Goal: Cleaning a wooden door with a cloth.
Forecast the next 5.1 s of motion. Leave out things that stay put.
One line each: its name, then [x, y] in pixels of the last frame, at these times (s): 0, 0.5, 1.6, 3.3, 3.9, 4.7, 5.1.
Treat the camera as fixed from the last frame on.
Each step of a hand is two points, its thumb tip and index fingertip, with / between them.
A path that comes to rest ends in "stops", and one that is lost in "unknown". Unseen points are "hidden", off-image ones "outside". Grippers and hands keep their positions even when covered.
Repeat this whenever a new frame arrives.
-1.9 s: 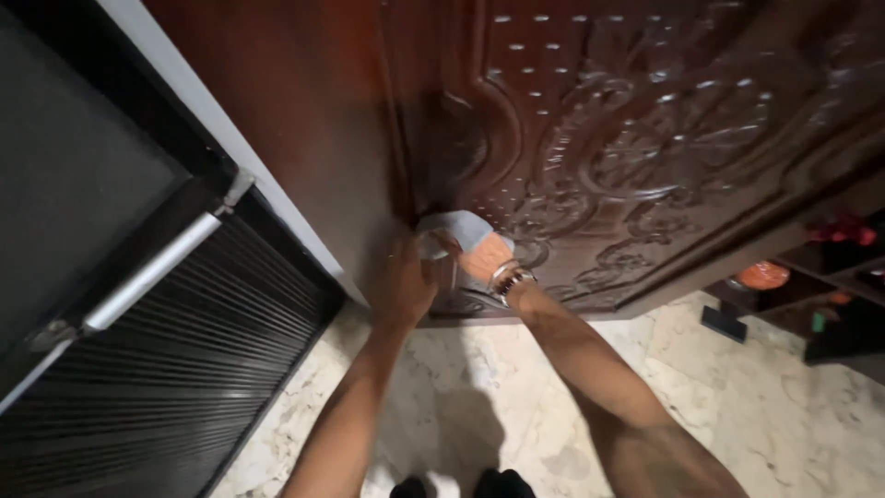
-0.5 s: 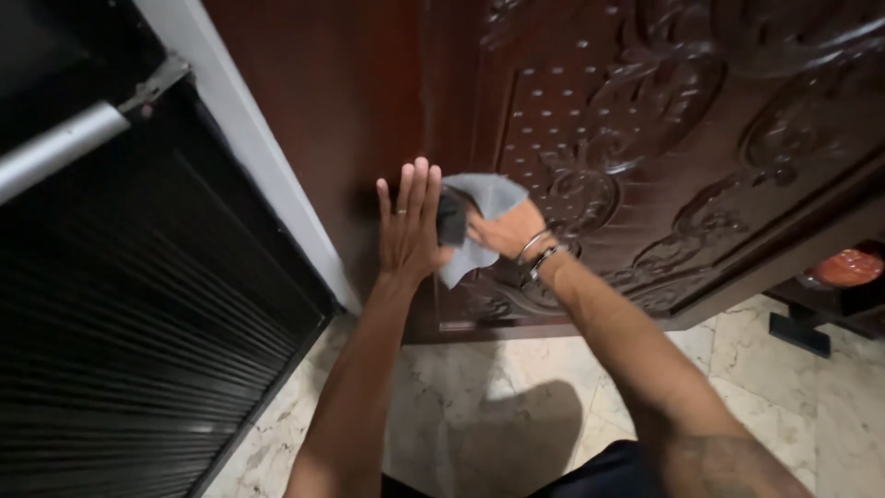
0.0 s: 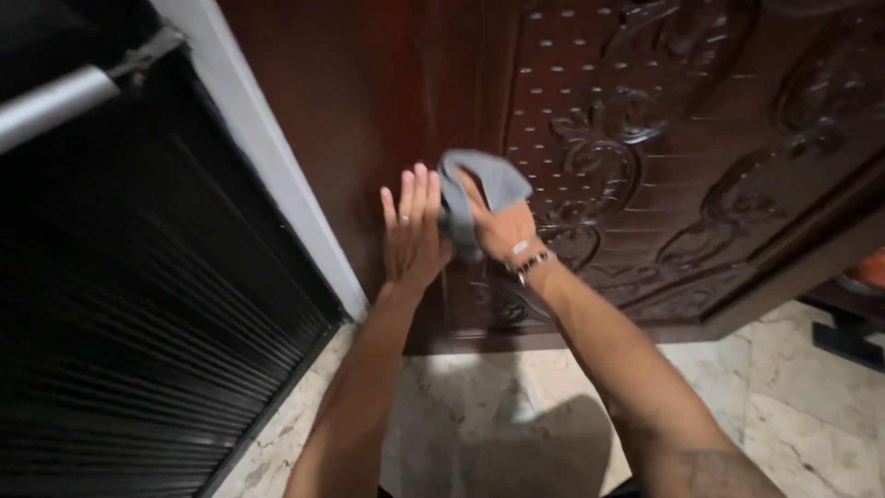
grey cleaning cloth: [478, 191] [473, 43] [409, 169] hidden [414, 210] [426, 195] [443, 170]
left hand: [447, 214]/[432, 173] [434, 166]/[424, 124] [357, 143]/[304, 79] [338, 76]/outside [366, 181]/[322, 130] [394, 227]/[365, 188] [415, 220]/[400, 185]
right hand: [469, 203]/[452, 167] [451, 91]/[441, 32] [397, 179]/[367, 143] unknown

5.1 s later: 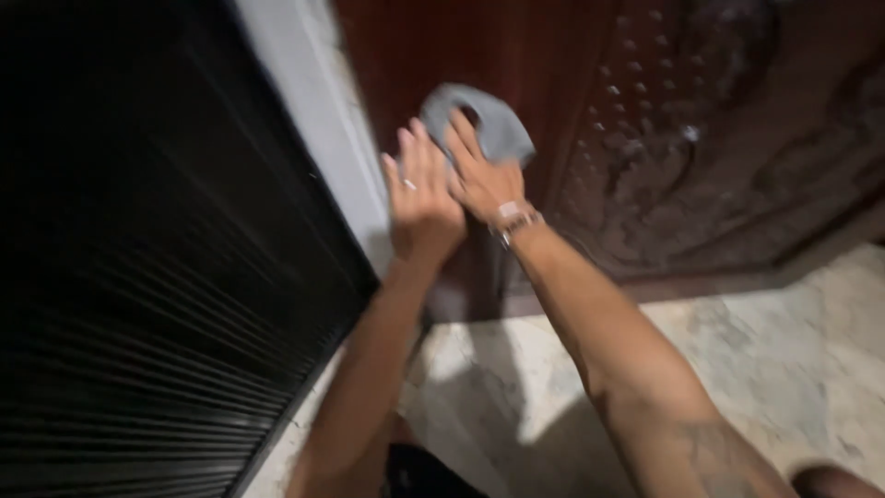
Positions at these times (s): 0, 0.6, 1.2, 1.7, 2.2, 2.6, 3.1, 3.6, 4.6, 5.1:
grey cleaning cloth: [477, 125] [465, 94] [463, 128] [449, 249] [404, 94] [441, 259] [461, 177] [465, 228] [432, 211] [442, 250]
left hand: [449, 179]/[431, 142] [426, 173]/[411, 120] [424, 189]/[413, 149] [422, 258]/[421, 225] [407, 198]/[387, 160] [417, 267]/[416, 246] [447, 229]/[437, 190] [438, 274]/[427, 232] [422, 281]/[412, 256] [417, 285]/[398, 257]
right hand: [452, 173]/[450, 121] [428, 133]/[429, 79] [456, 168]/[432, 138] [434, 264]/[426, 257] [414, 109]/[396, 63] [435, 277]/[424, 268] [461, 207]/[451, 181] [461, 241]/[451, 219] [431, 223]/[416, 201] [426, 259]/[423, 244]

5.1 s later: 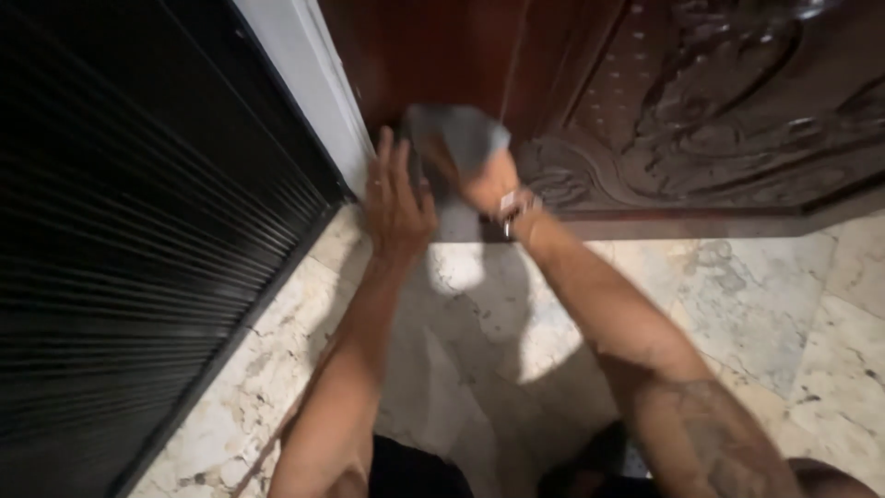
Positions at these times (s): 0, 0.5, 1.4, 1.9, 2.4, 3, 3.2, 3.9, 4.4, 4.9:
grey cleaning cloth: [454, 141] [449, 207] [546, 123] [585, 13] outside outside outside outside hidden hidden
left hand: [420, 182]/[400, 143] [424, 229]/[420, 196] [526, 81]/[530, 6] [519, 92]/[525, 10] outside outside outside unknown
right hand: [433, 151]/[430, 132] [435, 218]/[426, 207] [546, 132]/[536, 91] [551, 54]/outside outside outside outside unknown

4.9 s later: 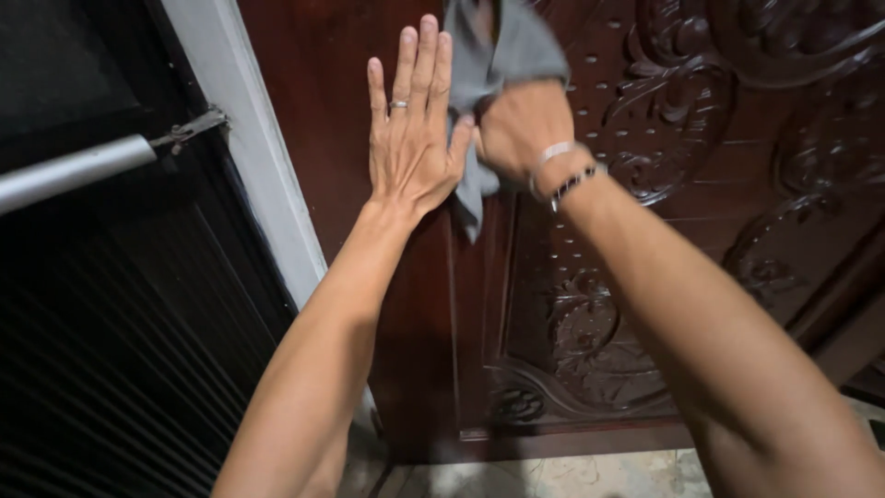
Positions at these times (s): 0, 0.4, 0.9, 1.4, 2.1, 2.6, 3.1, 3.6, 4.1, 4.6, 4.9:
grey cleaning cloth: [498, 72] [496, 201] [499, 209] [494, 281] [491, 308] [483, 313] [484, 316] [477, 393] [488, 313] [498, 439] [506, 402]
left hand: [463, 117]/[441, 33] [470, 236]/[451, 158] [471, 289]/[453, 243] [452, 289]/[458, 237] [454, 317]/[446, 283] [459, 358]/[444, 321] [468, 381]/[448, 334] [439, 420]/[443, 403] [469, 361]/[470, 326] [456, 438]/[462, 406] [478, 420]/[487, 383]
right hand: [472, 124]/[501, 137] [474, 233]/[473, 201] [479, 241]/[477, 194] [466, 298]/[472, 252] [464, 325]/[471, 281] [461, 328]/[467, 282] [466, 319]/[468, 304] [473, 397]/[463, 375] [477, 340]/[471, 324] [496, 456]/[495, 455] [497, 418]/[483, 401]

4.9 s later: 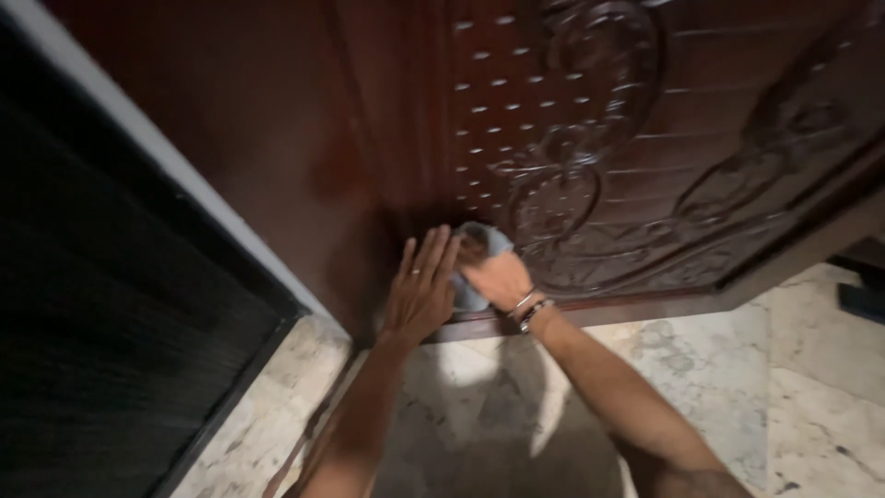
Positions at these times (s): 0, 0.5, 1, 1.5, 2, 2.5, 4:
grey cleaning cloth: [478, 257] [490, 223] [498, 207] [507, 103] outside outside outside
left hand: [446, 279]/[454, 241] [457, 232]/[461, 192] [459, 193]/[460, 137] [466, 143]/[460, 77] [464, 70]/outside outside outside
right hand: [469, 273]/[454, 258] [487, 236]/[474, 214] [501, 218]/[487, 192] [479, 142]/[485, 101] [466, 55]/outside outside outside

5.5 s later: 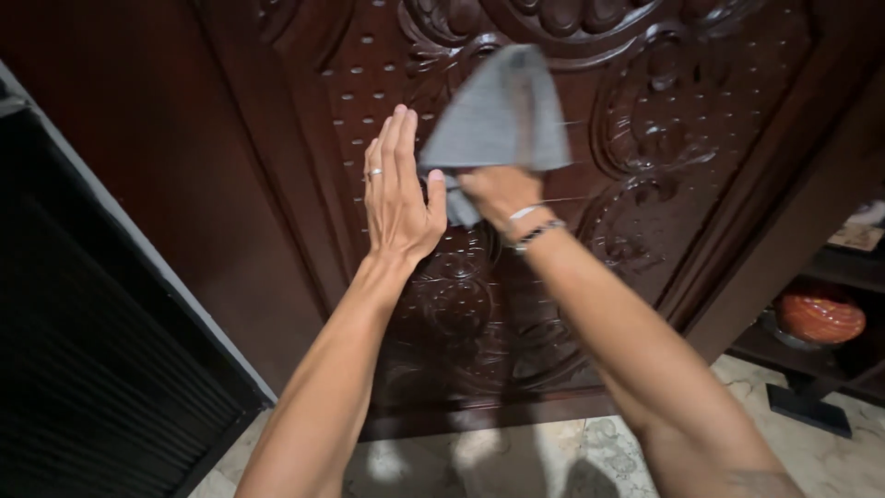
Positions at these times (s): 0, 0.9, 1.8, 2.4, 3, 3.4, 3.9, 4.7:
grey cleaning cloth: [501, 122] [736, 118] [675, 146] [499, 114] [601, 102] [492, 114] [748, 75] [767, 65]
left hand: [433, 170]/[404, 112] [391, 163]/[355, 99] [462, 189]/[435, 133] [436, 155]/[424, 102] [431, 147]/[422, 90] [405, 127]/[388, 58] [406, 133]/[386, 58] [424, 129]/[381, 62]
right hand: [457, 171]/[462, 136] [653, 166]/[674, 162] [627, 168]/[655, 146] [464, 140]/[479, 73] [544, 135]/[562, 99] [461, 140]/[463, 74] [682, 87]/[673, 89] [702, 82]/[757, 24]

